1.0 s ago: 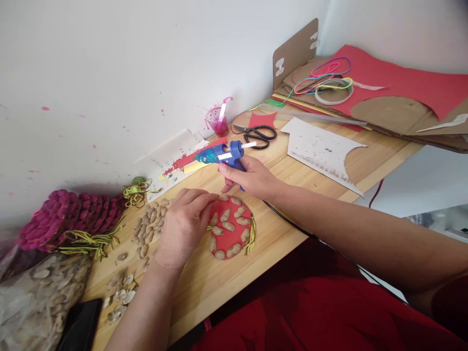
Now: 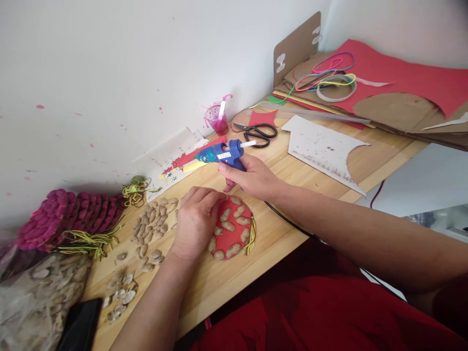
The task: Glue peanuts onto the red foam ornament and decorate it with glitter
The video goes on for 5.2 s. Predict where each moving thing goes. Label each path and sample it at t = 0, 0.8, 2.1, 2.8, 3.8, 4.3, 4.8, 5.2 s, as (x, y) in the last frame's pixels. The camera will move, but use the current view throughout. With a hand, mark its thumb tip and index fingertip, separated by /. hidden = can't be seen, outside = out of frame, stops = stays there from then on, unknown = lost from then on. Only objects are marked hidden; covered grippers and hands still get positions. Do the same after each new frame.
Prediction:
blue hot glue gun: (225, 154) (224, 159) (234, 147) (234, 145) (260, 184) (255, 185) (257, 187) (257, 190)
peanut shell half: hidden hidden hidden (201, 201) (215, 210) stops
left hand: (220, 200)/(226, 198) (222, 202)/(226, 199) (235, 202)/(238, 199) (197, 199)/(197, 198) (212, 210)/(213, 211) stops
right hand: (216, 166)/(224, 173) (217, 171)/(226, 176) (222, 158)/(230, 165) (221, 156)/(229, 164) (251, 194)/(268, 208) (247, 196)/(265, 209) (247, 199)/(268, 213) (248, 204)/(269, 216)

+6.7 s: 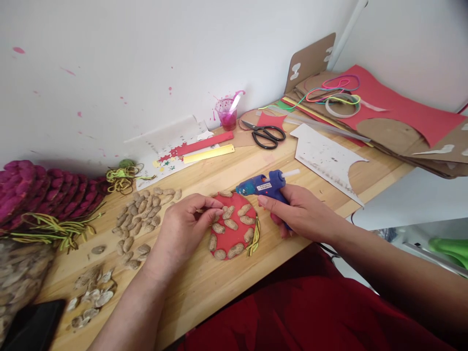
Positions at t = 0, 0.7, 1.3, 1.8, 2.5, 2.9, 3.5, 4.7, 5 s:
right hand: (257, 197)/(273, 212) (256, 197)/(271, 210) (259, 201)/(275, 216) (256, 205)/(273, 218) (259, 202)/(274, 218) (256, 208)/(274, 221) (258, 202)/(275, 218) (254, 199)/(271, 212) (256, 199)/(274, 214)

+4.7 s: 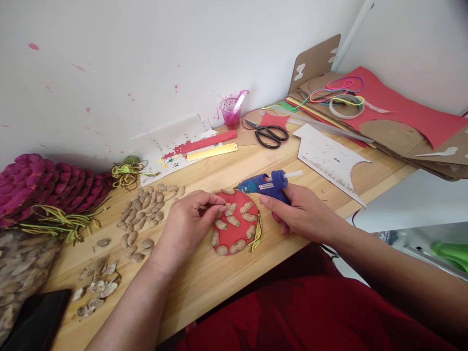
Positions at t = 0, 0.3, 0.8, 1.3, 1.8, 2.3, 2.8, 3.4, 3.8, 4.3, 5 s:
blue hot glue gun: (267, 185) (269, 187) (269, 191) (275, 188) (299, 193) (295, 215) (295, 216) (293, 215) stops
peanut shell half: (227, 206) (228, 206) (227, 206) (224, 200) (210, 199) (217, 207) (219, 210) stops
left hand: (223, 205)/(224, 205) (223, 205)/(224, 204) (222, 206)/(224, 205) (223, 203)/(222, 200) (210, 200)/(211, 202) (214, 209)/(216, 206) (218, 212)/(218, 206) stops
right hand: (257, 196)/(273, 209) (259, 196)/(276, 212) (261, 204)/(278, 219) (264, 201)/(279, 221) (288, 209)/(279, 227) (280, 241)/(286, 258) (281, 243)/(282, 257) (279, 241)/(282, 259) (279, 239)/(281, 256) (278, 238)/(283, 257) (279, 234)/(283, 253)

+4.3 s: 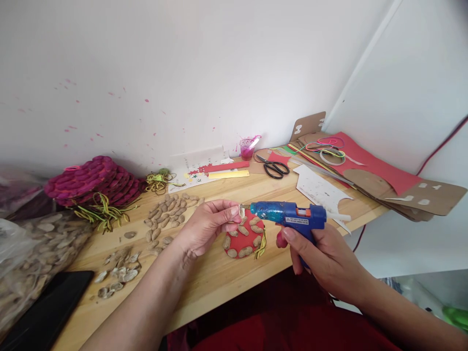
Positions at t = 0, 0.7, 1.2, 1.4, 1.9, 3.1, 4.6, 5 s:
right hand: (284, 228)/(285, 248) (284, 226)/(285, 246) (285, 225)/(287, 244) (285, 224)/(287, 244) (284, 229)/(288, 249) (281, 234)/(287, 256) stops

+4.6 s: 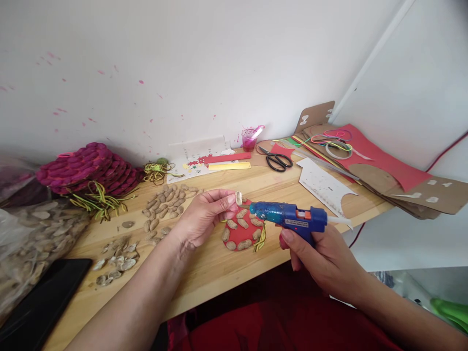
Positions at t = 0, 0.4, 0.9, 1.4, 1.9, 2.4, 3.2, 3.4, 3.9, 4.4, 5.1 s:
blue hot glue gun: (292, 217) (293, 218) (296, 217) (295, 217) (296, 216) (294, 213) (291, 187) (286, 188) (281, 192) stops
peanut shell half: (239, 198) (239, 198) (238, 198) (239, 198) (239, 199) (239, 199) (267, 202) (263, 199) (263, 195) stops
left hand: (240, 198)/(237, 198) (239, 197)/(237, 198) (239, 197)/(237, 199) (239, 197)/(237, 199) (239, 197)/(236, 200) (240, 197)/(237, 200) (250, 208)/(257, 205) (249, 211)/(256, 204) stops
right hand: (283, 231)/(287, 253) (283, 232)/(289, 253) (283, 230)/(291, 252) (285, 232)/(293, 254) (284, 229)/(292, 251) (284, 225)/(290, 246) (284, 194)/(279, 198) (277, 197)/(276, 199) (274, 202)/(266, 203) stops

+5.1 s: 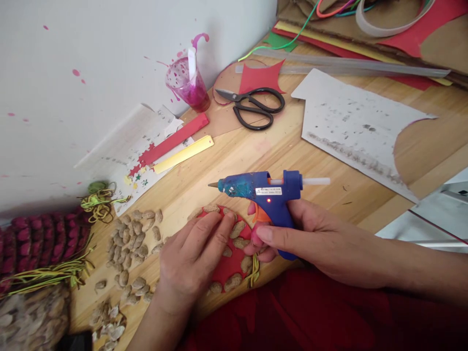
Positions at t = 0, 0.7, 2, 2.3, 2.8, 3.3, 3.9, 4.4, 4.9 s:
peanut shell half: (230, 214) (230, 214) (229, 214) (229, 214) (229, 214) (231, 215) (232, 217) (230, 218) (231, 224)
left hand: (219, 236)/(231, 216) (220, 232)/(232, 216) (195, 238)/(216, 213) (198, 236)/(217, 213) (202, 236)/(219, 214) (210, 240)/(227, 214) (218, 247)/(232, 219) (219, 246)/(232, 220) (220, 242)/(233, 219)
right hand: (254, 228)/(242, 219) (253, 228)/(243, 221) (252, 228)/(243, 225) (253, 228)/(245, 227) (252, 237)/(245, 227) (251, 230)/(241, 223) (251, 234)/(243, 225) (253, 234)/(249, 231) (251, 231)/(249, 221)

